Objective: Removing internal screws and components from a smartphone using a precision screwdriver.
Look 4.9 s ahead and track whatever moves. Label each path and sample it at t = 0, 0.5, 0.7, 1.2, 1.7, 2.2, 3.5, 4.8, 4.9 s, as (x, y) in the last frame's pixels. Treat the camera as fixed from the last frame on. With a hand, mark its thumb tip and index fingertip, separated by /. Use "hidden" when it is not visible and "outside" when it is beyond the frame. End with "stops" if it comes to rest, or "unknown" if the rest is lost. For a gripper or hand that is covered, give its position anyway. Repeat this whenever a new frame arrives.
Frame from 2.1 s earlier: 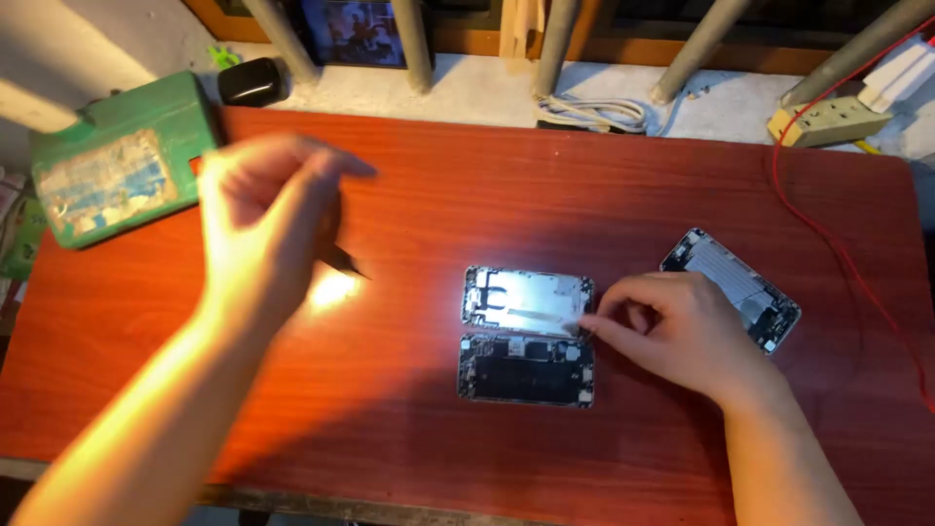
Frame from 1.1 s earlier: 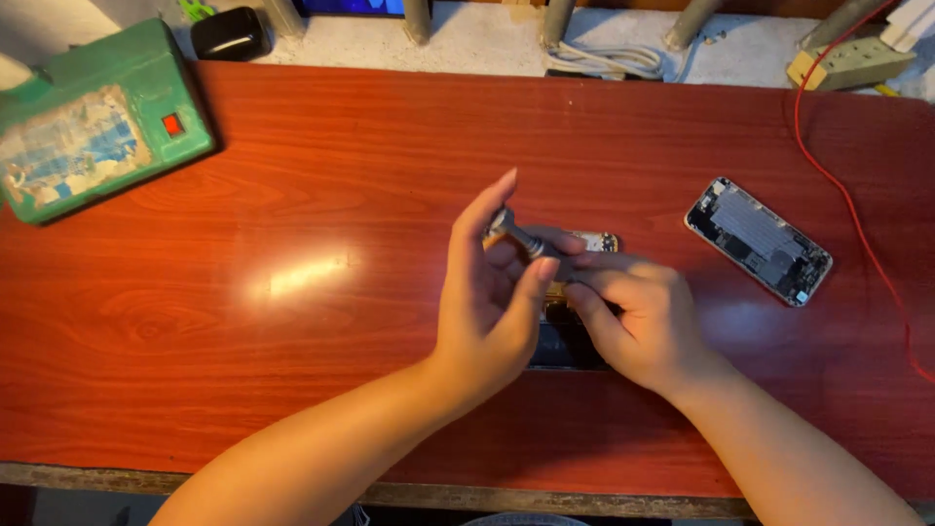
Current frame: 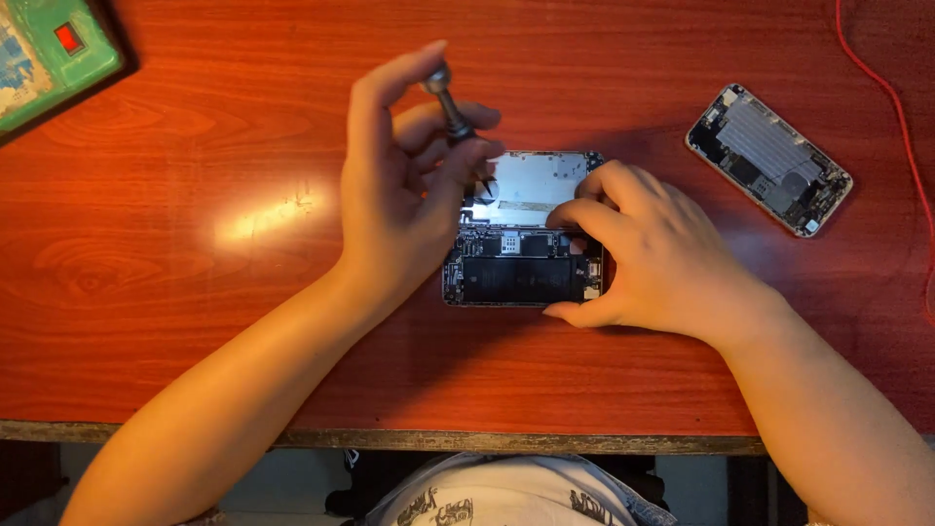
silver precision screwdriver: (460, 131) (421, 111) (423, 115) (495, 170) (518, 201) (513, 244) (545, 194) (518, 235) (527, 233)
left hand: (479, 148)/(436, 64) (439, 112)/(385, 61) (436, 111)/(387, 68) (518, 184)/(476, 119) (521, 220)/(517, 155) (493, 267)/(557, 250) (548, 217)/(545, 146) (520, 260)/(589, 234) (527, 266)/(589, 230)
right hand: (560, 321)/(559, 224) (625, 209)/(641, 203) (629, 200)/(637, 198) (598, 244)/(624, 228) (597, 252)/(625, 233) (595, 252)/(632, 235) (647, 181)/(651, 179) (593, 248)/(601, 248) (595, 247)/(602, 243)

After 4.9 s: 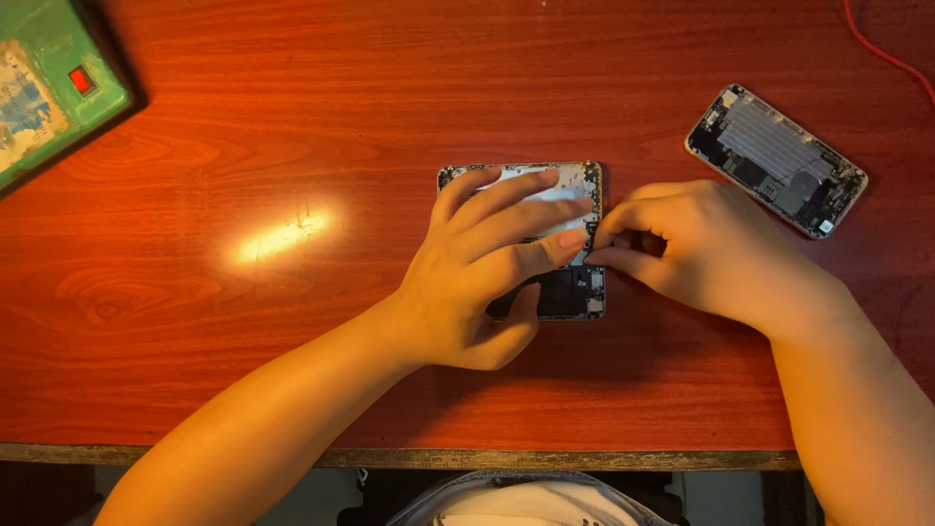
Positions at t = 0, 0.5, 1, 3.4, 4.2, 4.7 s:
silver precision screwdriver: (518, 247) (560, 237) (539, 207) hidden (568, 259) (566, 249)
left hand: (521, 281)/(578, 243) (543, 242)/(579, 208) (542, 237)/(531, 161) outside/(636, 519) (566, 274)/(579, 225) (563, 262)/(572, 211)
right hand: (595, 257)/(602, 253) (598, 247)/(607, 254) (581, 247)/(576, 242) (593, 223)/(595, 224) (606, 215)/(607, 220) (589, 234)/(597, 234)

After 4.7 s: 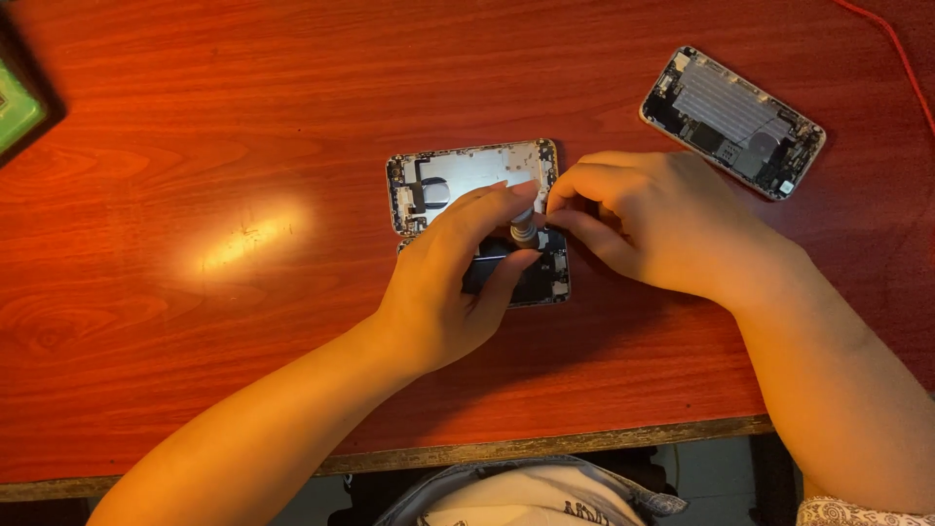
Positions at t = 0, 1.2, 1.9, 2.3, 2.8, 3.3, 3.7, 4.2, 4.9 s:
silver precision screwdriver: (523, 232) hidden (499, 202) (491, 199) (480, 197) (481, 199) (468, 193) (497, 209) (542, 243)
left hand: (523, 247)/(523, 192) (483, 284)/(560, 245) (504, 228)/(483, 158) (500, 225)/(470, 155) (496, 223)/(457, 156) (497, 223)/(451, 160) (487, 218)/(433, 152) (507, 232)/(481, 170) (536, 259)/(553, 206)
right hand: (551, 214)/(560, 214) (556, 234)/(565, 226) (551, 231)/(552, 223) (543, 234)/(540, 232) (532, 237)/(529, 231) (528, 237)/(528, 232) (546, 235)/(550, 232) (563, 183)/(570, 193) (567, 233)/(571, 247)

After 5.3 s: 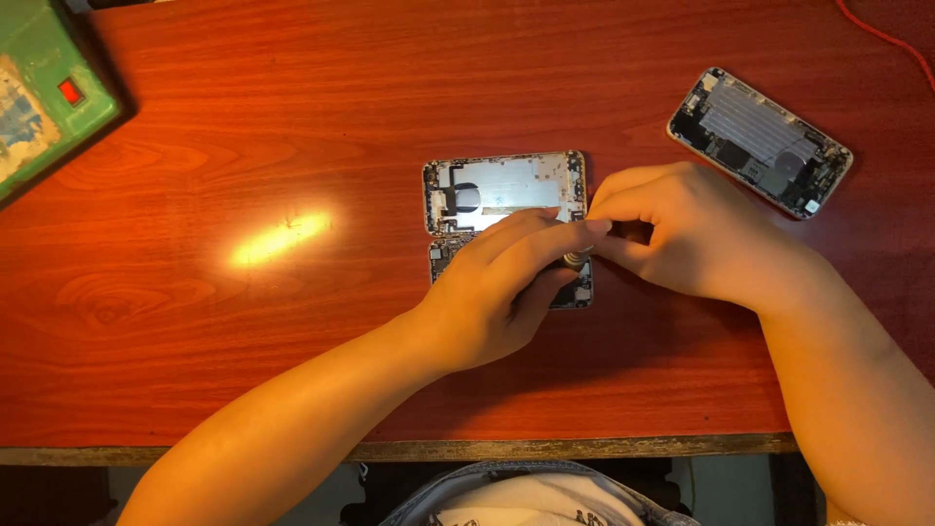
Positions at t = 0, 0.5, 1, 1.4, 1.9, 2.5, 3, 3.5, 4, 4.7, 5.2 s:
silver precision screwdriver: (576, 259) (574, 257) (573, 255) (572, 254) (540, 221) (514, 210) (572, 216) (577, 223) (571, 216) (563, 206) (582, 221)
left hand: (558, 262)/(593, 232) (537, 307)/(611, 276) (535, 286)/(618, 275) (564, 267)/(590, 219) (544, 246)/(528, 179) (528, 233)/(486, 171) (571, 243)/(580, 170) (572, 246)/(583, 184) (536, 281)/(616, 258) (565, 238)/(559, 156) (579, 249)/(590, 175)
right hand: (585, 234)/(595, 253) (601, 243)/(591, 249) (587, 251)/(584, 254) (587, 240)/(594, 247) (582, 248)/(572, 248) (574, 225)/(564, 232) (586, 242)/(597, 247) (590, 241)/(597, 245) (595, 238)/(607, 248) (591, 239)/(590, 240) (595, 243)/(597, 245)

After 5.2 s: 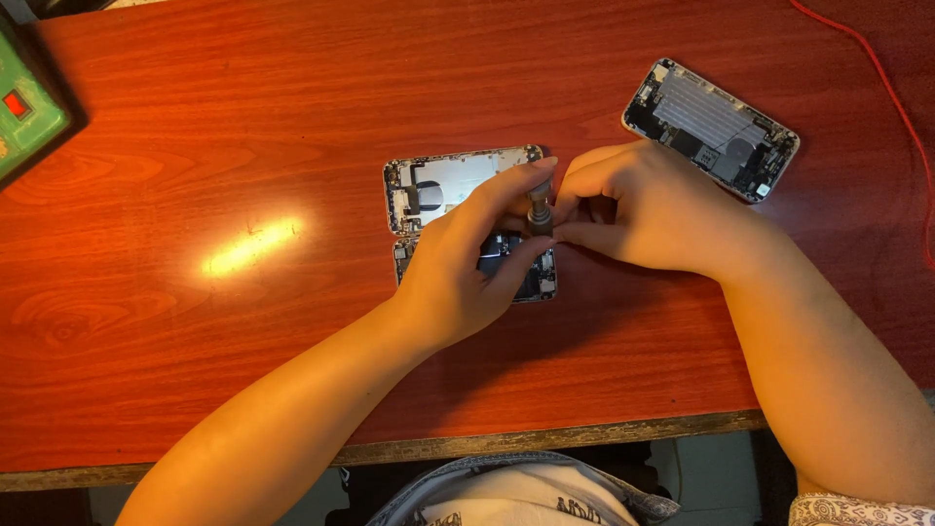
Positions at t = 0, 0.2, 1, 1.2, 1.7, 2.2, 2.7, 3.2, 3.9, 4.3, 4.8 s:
silver precision screwdriver: (541, 213) (537, 211) (540, 214) (541, 216) (566, 265) (668, 357) (734, 470) (521, 199) (532, 208) (489, 174) (479, 161)
left hand: (541, 241)/(544, 168) (541, 241)/(539, 166) (540, 239)/(543, 170) (538, 240)/(549, 176) (543, 247)/(583, 233) (616, 324)/(620, 327) (718, 426)/(715, 402) (536, 236)/(503, 157) (538, 241)/(524, 175) (516, 209)/(461, 142) (511, 196)/(447, 130)
right hand: (559, 235)/(561, 237) (553, 236)/(560, 235) (555, 235)/(560, 235) (561, 231)/(561, 236) (555, 246)/(569, 243) (546, 231)/(556, 240) (553, 235)/(562, 239) (541, 238)/(559, 236) (548, 235)/(560, 237) (547, 222)/(546, 222) (523, 219)/(529, 216)

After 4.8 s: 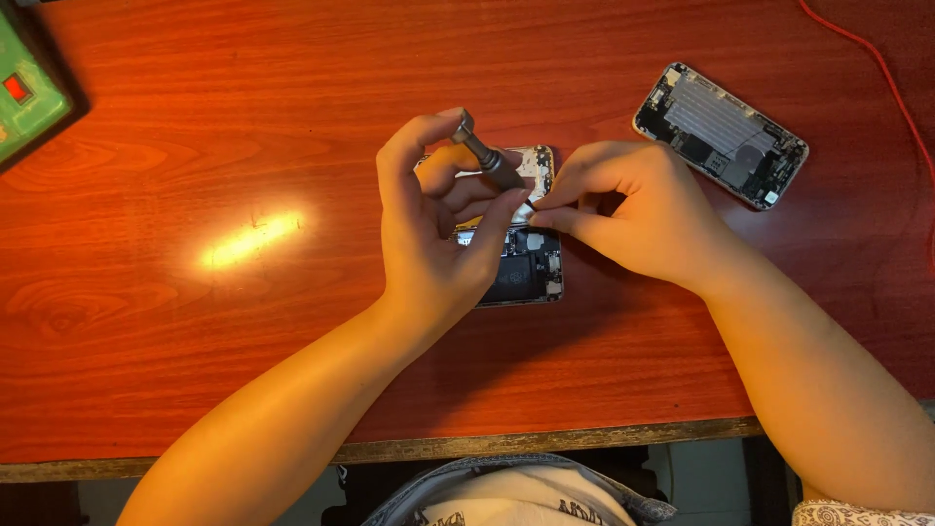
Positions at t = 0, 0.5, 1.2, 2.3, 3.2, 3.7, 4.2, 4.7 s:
silver precision screwdriver: (492, 162) (483, 166) (549, 236) hidden (548, 238) stops
left hand: (522, 198)/(462, 130) (511, 197)/(448, 130) (542, 259)/(560, 199) (532, 278)/(608, 280) (549, 259)/(558, 192) (550, 261)/(562, 195) (551, 259)/(564, 207) (554, 254)/(565, 197)
right hand: (532, 221)/(538, 219) (559, 188)/(562, 194) (572, 210)/(574, 225) (561, 237)/(567, 241) (576, 224)/(569, 236) (577, 222)/(575, 236) (574, 224)/(589, 233) (583, 223)/(591, 240)

